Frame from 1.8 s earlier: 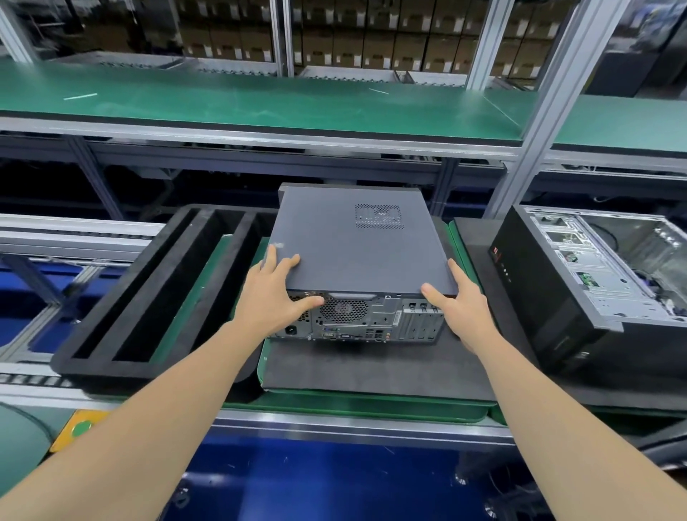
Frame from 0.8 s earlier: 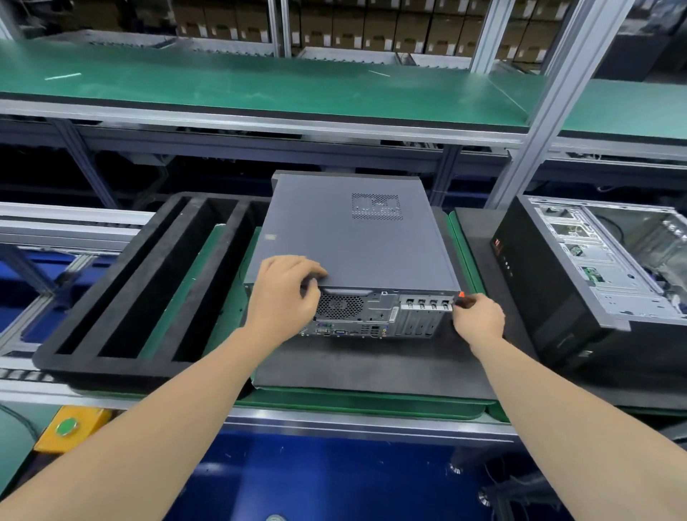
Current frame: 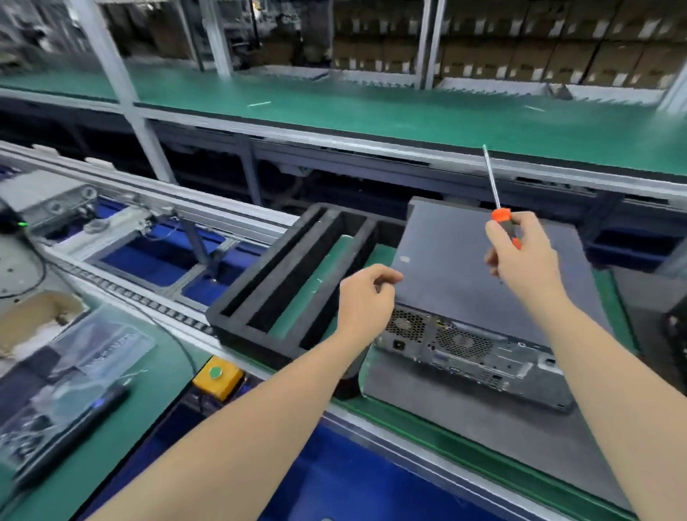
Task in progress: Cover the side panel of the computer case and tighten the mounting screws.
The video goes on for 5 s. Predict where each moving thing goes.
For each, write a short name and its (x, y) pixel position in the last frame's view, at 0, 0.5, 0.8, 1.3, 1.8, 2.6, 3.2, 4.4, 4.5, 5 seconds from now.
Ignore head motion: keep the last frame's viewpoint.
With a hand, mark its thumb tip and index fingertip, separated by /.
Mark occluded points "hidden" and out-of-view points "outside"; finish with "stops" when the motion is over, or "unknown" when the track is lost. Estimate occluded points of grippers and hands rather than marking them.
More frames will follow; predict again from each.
orange and black screwdriver: (501, 215) (299, 239) (284, 243) (217, 250) (135, 307) (163, 311) (164, 310) (176, 290) (192, 287) (278, 291)
small silver screw: hidden hidden hidden hidden hidden hidden hidden (152, 269) (167, 267) (263, 252)
left hand: (383, 289)/(403, 281) (191, 295)/(204, 285) (180, 294)/(195, 287) (162, 291)/(174, 282) (67, 356)/(82, 348) (100, 352)/(115, 336) (104, 339)/(113, 332) (148, 269)/(156, 268) (163, 266)/(171, 266) (262, 251)/(268, 254)
right hand: (494, 223)/(497, 226) (286, 249)/(297, 255) (270, 250)/(279, 256) (204, 259)/(205, 264) (119, 318)/(129, 324) (151, 320)/(152, 324) (153, 318)/(153, 323) (168, 293)/(179, 302) (183, 290)/(192, 299) (265, 292)/(280, 296)

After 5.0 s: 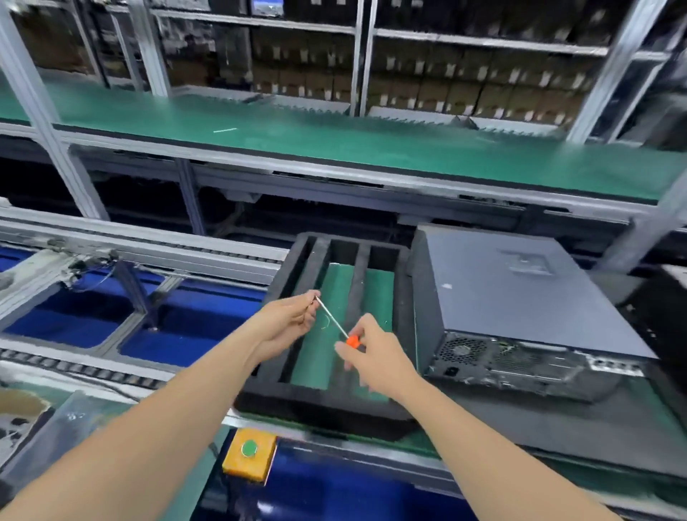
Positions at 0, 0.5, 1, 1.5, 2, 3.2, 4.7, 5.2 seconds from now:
orange and black screwdriver: (352, 341) (613, 453) (672, 449) outside outside outside outside outside
small silver screw: (316, 298) (548, 372) (609, 373) (648, 373) (642, 370) (656, 374) (650, 368) (666, 368)
left hand: (314, 297)/(321, 299) (558, 380)/(563, 378) (623, 381)/(621, 379) (665, 392)/(657, 381) (657, 386)/(652, 376) (659, 383)/(662, 388) (659, 384)/(650, 388) (634, 400)/(626, 398)
right hand: (338, 344)/(355, 345) (594, 446)/(615, 460) (655, 435)/(666, 448) outside outside outside outside outside

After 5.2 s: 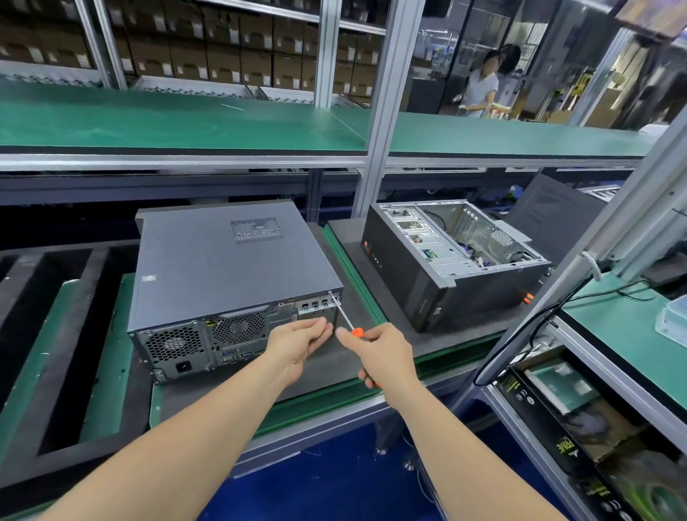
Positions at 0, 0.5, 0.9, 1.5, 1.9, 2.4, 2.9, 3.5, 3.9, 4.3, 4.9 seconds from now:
orange and black screwdriver: (356, 333) (353, 338) (349, 340) (266, 385) (237, 388) (229, 384) (222, 382) (221, 377) stops
small silver screw: hidden hidden hidden (224, 336) (206, 336) (207, 328) (198, 323) stops
left hand: (325, 327)/(324, 326) (305, 315)/(307, 316) (283, 316)/(286, 321) (220, 321)/(233, 325) (204, 329)/(217, 331) (210, 321)/(219, 325) (206, 331)/(217, 326) (219, 324)/(218, 331) (219, 331)/(219, 336) (221, 329)/(220, 336) (216, 339)/(228, 334)
right hand: (347, 327)/(359, 341) (357, 323)/(349, 350) (352, 326)/(341, 353) (270, 368)/(266, 395) (240, 369)/(235, 398) (233, 365)/(227, 392) (228, 364)/(221, 390) (203, 383)/(216, 387) (204, 373)/(214, 392) (194, 382)/(214, 388) (228, 361)/(212, 390)

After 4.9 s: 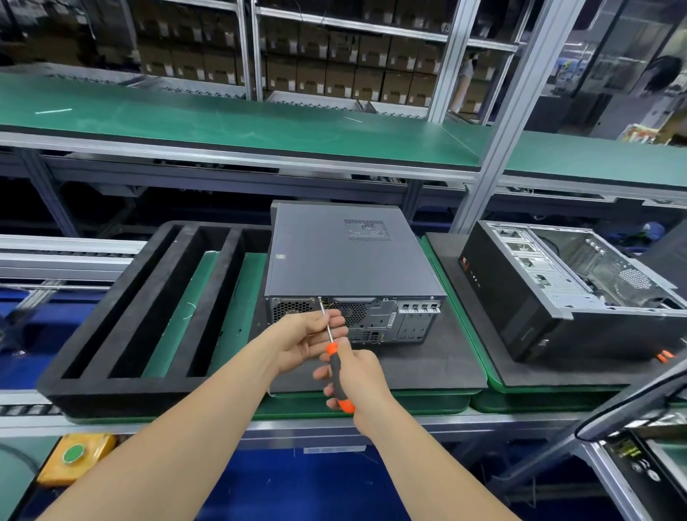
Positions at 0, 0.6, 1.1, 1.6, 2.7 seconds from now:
orange and black screwdriver: (332, 349) (329, 351) (182, 407) outside outside
left hand: (330, 318)/(339, 316) (334, 314)/(334, 321) (184, 394)/(194, 385) outside (56, 456)/(55, 457)
right hand: (340, 339)/(323, 360) (333, 332)/(314, 370) (182, 404)/(173, 409) outside (65, 458)/(75, 469)

